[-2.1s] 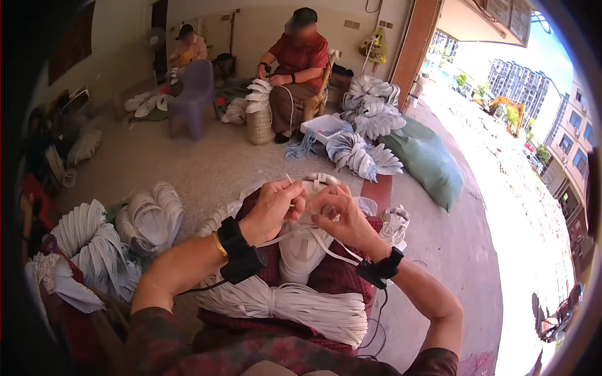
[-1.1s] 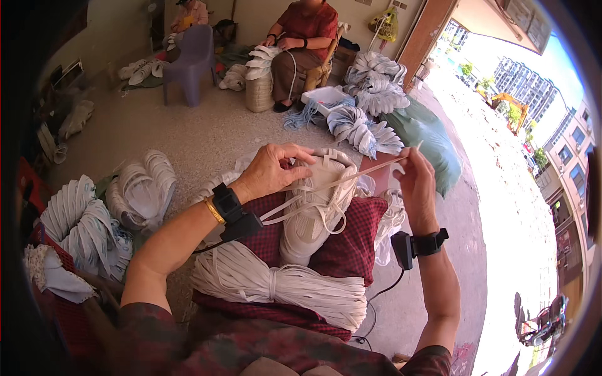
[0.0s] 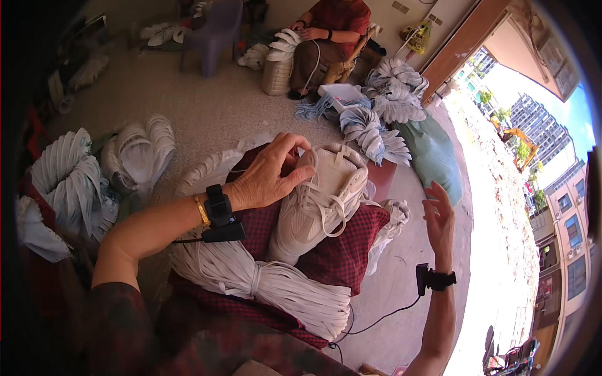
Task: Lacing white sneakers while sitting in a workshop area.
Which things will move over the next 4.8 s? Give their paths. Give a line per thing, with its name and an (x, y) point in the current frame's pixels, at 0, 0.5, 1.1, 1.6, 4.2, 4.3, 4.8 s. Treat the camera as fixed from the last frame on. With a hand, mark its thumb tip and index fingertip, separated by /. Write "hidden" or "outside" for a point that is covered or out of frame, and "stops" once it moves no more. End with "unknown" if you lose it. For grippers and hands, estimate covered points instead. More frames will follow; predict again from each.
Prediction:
flat white shoelace: (325, 199) (313, 200) (309, 184) (315, 192) (314, 197) stops
left hand: (312, 173)/(307, 155) (301, 177)/(292, 175) (233, 122)/(228, 127) (290, 181)/(298, 168) (292, 159)/(291, 158) (293, 166)/(292, 165) (299, 183)/(297, 180)
right hand: (426, 202)/(433, 184) (338, 197)/(338, 187) (341, 186)/(342, 183) (347, 195)/(347, 196) (347, 198)/(349, 197) (347, 199)/(349, 198) (344, 204)/(349, 199)

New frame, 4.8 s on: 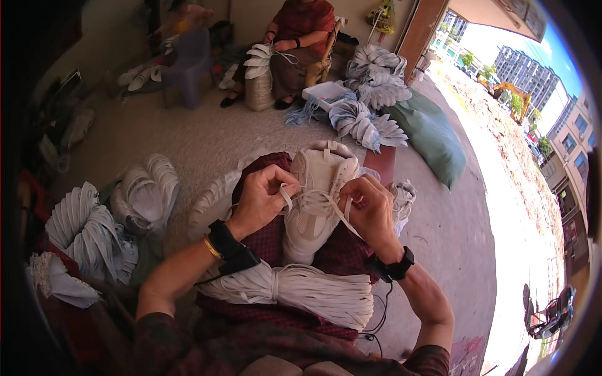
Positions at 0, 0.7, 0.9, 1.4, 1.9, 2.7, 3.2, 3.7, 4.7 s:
white sneaker: (315, 202) (315, 202) (314, 203) (311, 211) (310, 210) (321, 208) (314, 209) (316, 206) (312, 216)
flat white shoelace: (316, 198) (317, 198) (319, 199) (314, 199) (313, 198) (326, 202) (321, 202) (321, 202) (333, 212)
left hand: (296, 187)/(294, 185) (300, 187)/(294, 185) (301, 187)/(304, 171) (295, 186)/(298, 170) (294, 186)/(298, 172) (321, 177)/(322, 174) (304, 180)/(305, 179) (307, 184)/(307, 183) (319, 180)/(327, 164)
right hand: (342, 197)/(346, 191) (341, 192)/(340, 186) (348, 192)/(344, 180) (317, 172)/(320, 166) (336, 175)/(335, 167) (341, 158)/(345, 144) (331, 161)/(329, 151) (340, 167)/(337, 164) (339, 184)/(338, 167)

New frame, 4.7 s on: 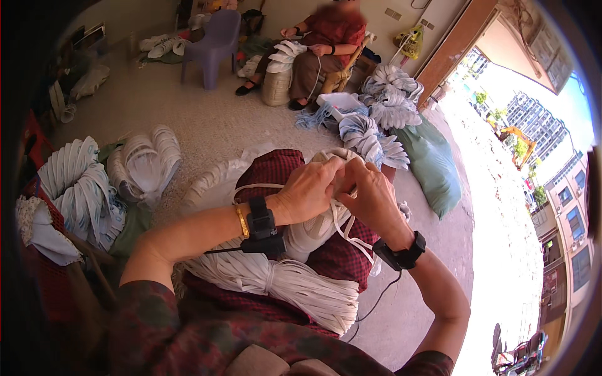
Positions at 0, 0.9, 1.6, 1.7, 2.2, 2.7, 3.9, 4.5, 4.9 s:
white sneaker: (315, 216) (324, 206) (317, 215) (316, 215) (319, 204) (327, 218) (320, 211) (317, 205) (313, 205)
flat white shoelace: (336, 216) (340, 200) (341, 214) (340, 214) (328, 194) (315, 198) (330, 201) (322, 198) (324, 201)
left hand: (328, 183)/(340, 170) (340, 166)/(340, 158) (334, 196)/(340, 196) (334, 195)/(339, 197) (238, 108)/(236, 110) (262, 129)/(261, 128) (328, 182)/(331, 175) (322, 166)/(330, 153) (322, 178)/(323, 171)
right hand: (346, 192)/(349, 176) (459, 219)/(460, 212) (349, 206)/(353, 184) (348, 206)/(353, 186) (353, 183)/(351, 180) (297, 150)/(293, 140) (340, 191)/(345, 191) (341, 187)/(339, 190) (344, 188)/(347, 188)

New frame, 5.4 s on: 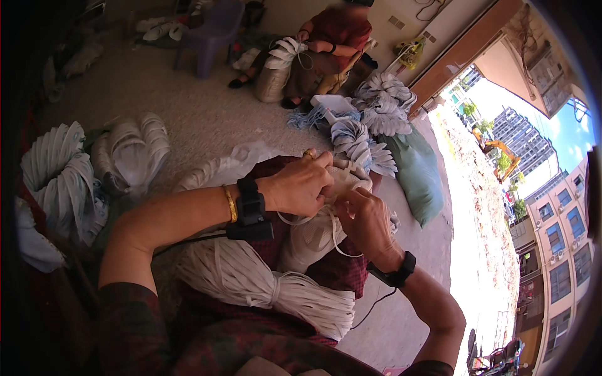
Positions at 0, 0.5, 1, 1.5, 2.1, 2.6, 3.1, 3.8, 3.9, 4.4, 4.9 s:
flat white shoelace: (327, 214) (327, 216) (330, 219) (331, 209) (287, 186) (323, 205) (326, 212) (334, 206) (335, 205) (333, 209) (343, 209)
left hand: (317, 198)/(318, 194) (316, 198)/(315, 196) (317, 195)/(318, 192) (271, 148)/(271, 147) (131, 61)/(128, 52) (320, 177)/(319, 161) (331, 192)/(335, 171) (331, 181)/(331, 169) (324, 168)/(322, 165) (307, 211)/(308, 207) (314, 199)/(315, 190)
right hand: (341, 208)/(341, 203) (340, 212)/(339, 209) (334, 207)/(334, 203) (354, 196)/(353, 191) (354, 194)/(352, 186) (345, 211)/(348, 200) (356, 207)/(354, 204) (419, 213)/(408, 215) (409, 217)/(399, 220) (352, 214)/(352, 220) (390, 208)/(386, 223)

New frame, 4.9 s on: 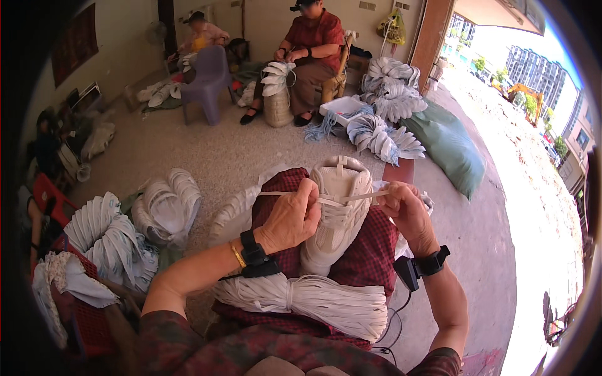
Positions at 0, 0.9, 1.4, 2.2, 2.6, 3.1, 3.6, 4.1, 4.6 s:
flat white shoelace: (337, 202) (337, 207) (337, 207) (339, 200) (340, 201) (339, 210) (363, 219) (340, 203) (336, 202)
left hand: (316, 201)/(312, 192) (347, 184)/(345, 167) (331, 180)/(328, 162) (307, 193)/(305, 187) (276, 187)/(278, 182) (113, 146)/(114, 139) (143, 129)/(146, 117) (313, 186)/(316, 181) (311, 187)/(312, 184)
right hand: (396, 187)/(397, 205) (366, 197)/(367, 180) (353, 188)/(356, 170) (383, 206)/(381, 201) (427, 214)/(425, 211) (521, 236)/(518, 239) (473, 241)/(475, 233) (368, 203)/(369, 198) (363, 197)/(363, 183)

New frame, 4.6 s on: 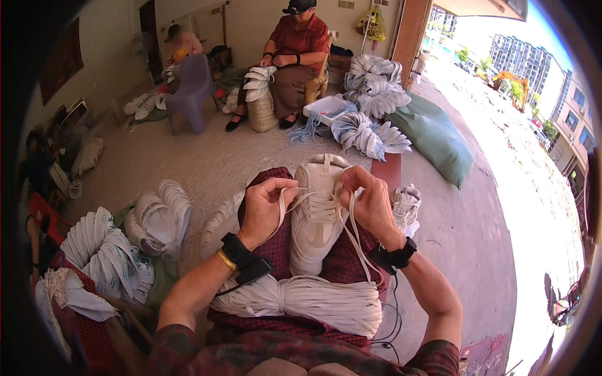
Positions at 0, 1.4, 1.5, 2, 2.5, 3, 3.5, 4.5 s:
flat white shoelace: (320, 201) (313, 212) (314, 209) (322, 204) (329, 204) (315, 198) (319, 197) (321, 201)
left hand: (295, 189)/(297, 186) (298, 193)/(305, 192) (299, 193)/(305, 191) (314, 180)/(307, 181) (335, 161)/(333, 172) (304, 126)/(311, 142) (286, 155)/(287, 134) (300, 207)/(301, 204)
right hand: (348, 194)/(347, 182) (341, 196)/(340, 194) (338, 197)/(338, 194) (335, 154)/(330, 164) (339, 150)/(328, 155) (321, 174)/(319, 179) (368, 150)/(352, 165) (359, 208)/(345, 193)

